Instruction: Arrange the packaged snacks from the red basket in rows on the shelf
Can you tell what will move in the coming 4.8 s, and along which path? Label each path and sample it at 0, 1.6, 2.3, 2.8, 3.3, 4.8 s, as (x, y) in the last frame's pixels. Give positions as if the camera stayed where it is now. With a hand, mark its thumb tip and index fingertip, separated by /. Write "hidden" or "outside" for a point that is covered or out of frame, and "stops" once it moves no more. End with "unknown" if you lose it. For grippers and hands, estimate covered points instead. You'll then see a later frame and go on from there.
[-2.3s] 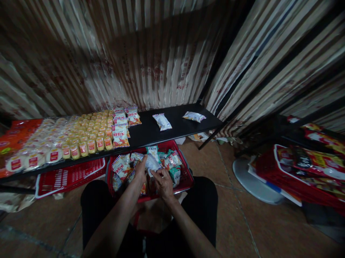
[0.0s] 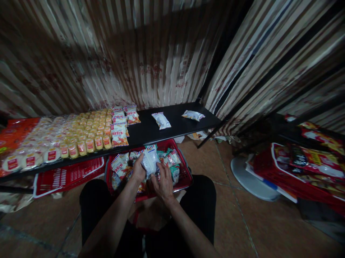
white and orange snack packet with striped edges: (150, 161) (158, 160) (151, 158) (151, 157) (150, 151) (143, 126)
right hand: (154, 174)/(157, 163) (158, 169)/(159, 162) (159, 166)/(157, 166) (157, 163)/(154, 164) (154, 155)/(153, 152) (146, 128)/(145, 129)

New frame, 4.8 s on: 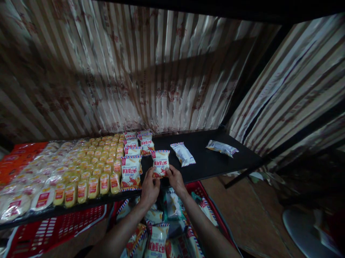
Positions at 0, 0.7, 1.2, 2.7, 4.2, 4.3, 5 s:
white and orange snack packet with striped edges: (160, 163) (155, 155) (152, 152) stops
left hand: (158, 179)/(157, 168) (156, 174)/(155, 162) (153, 171)/(151, 161) (153, 173)/(150, 161) (155, 176)/(152, 161) stops
right hand: (165, 167)/(162, 166) (160, 158)/(158, 156) (157, 155)/(155, 154) (152, 152)/(154, 146) (153, 154)/(155, 147) stops

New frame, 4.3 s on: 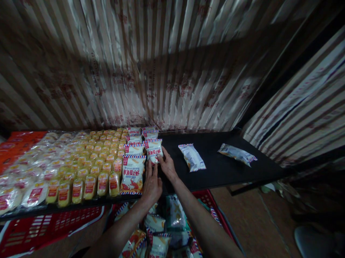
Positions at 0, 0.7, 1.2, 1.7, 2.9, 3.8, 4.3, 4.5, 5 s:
left hand: (159, 180)/(157, 163) (158, 181)/(156, 165) (158, 181)/(157, 166) (158, 181)/(156, 166) (158, 191)/(158, 174) (160, 178)/(154, 164) (157, 166)/(152, 154) (157, 163)/(149, 153) (157, 157)/(148, 149)
right hand: (158, 155)/(160, 147) (159, 156)/(161, 148) (156, 153)/(161, 146) (154, 153)/(159, 147) (159, 161)/(166, 153) (160, 160)/(161, 153) (160, 154)/(160, 148) (159, 154)/(161, 148) (157, 150)/(159, 145)

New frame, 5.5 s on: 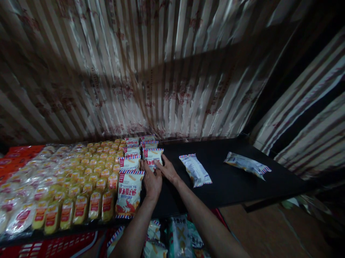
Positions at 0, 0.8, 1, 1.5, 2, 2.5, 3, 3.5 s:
white and orange snack packet with striped edges: (153, 159) (154, 160) (153, 161) (154, 162) (153, 168) stops
white and orange snack packet with striped edges: (155, 252) (155, 252) (155, 252) (155, 252) (155, 252) (155, 252) outside outside
left hand: (155, 169)/(146, 160) (155, 170)/(144, 161) (154, 172)/(146, 163) (158, 179)/(147, 169) (166, 221)/(162, 198) outside outside outside
right hand: (155, 161)/(156, 155) (156, 161)/(157, 155) (154, 163)/(155, 158) (158, 167)/(163, 158) (165, 189)/(168, 177) outside/(180, 247) outside outside

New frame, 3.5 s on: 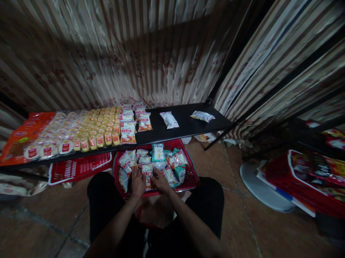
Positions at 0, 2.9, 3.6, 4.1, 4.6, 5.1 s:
white and orange snack packet with striped edges: (147, 177) (152, 166) (153, 167) (152, 166) stops
right hand: (151, 176)/(153, 167) (158, 179)/(152, 171) (156, 180)/(149, 176) (156, 180)/(151, 177) (159, 180)/(155, 180) (165, 170)/(163, 168)

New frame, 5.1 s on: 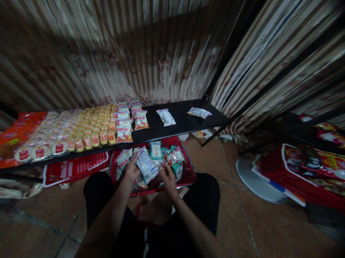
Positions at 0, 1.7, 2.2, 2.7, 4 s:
white and orange snack packet with striped edges: (146, 165) (150, 169) (150, 167) (156, 162) (151, 158)
left hand: (138, 154)/(139, 151) (144, 153)/(145, 153) (145, 152)/(146, 154) (148, 156)/(147, 154) (150, 155)/(146, 153)
right hand: (162, 168)/(160, 165) (148, 184)/(150, 167) (149, 177)/(155, 163) unknown

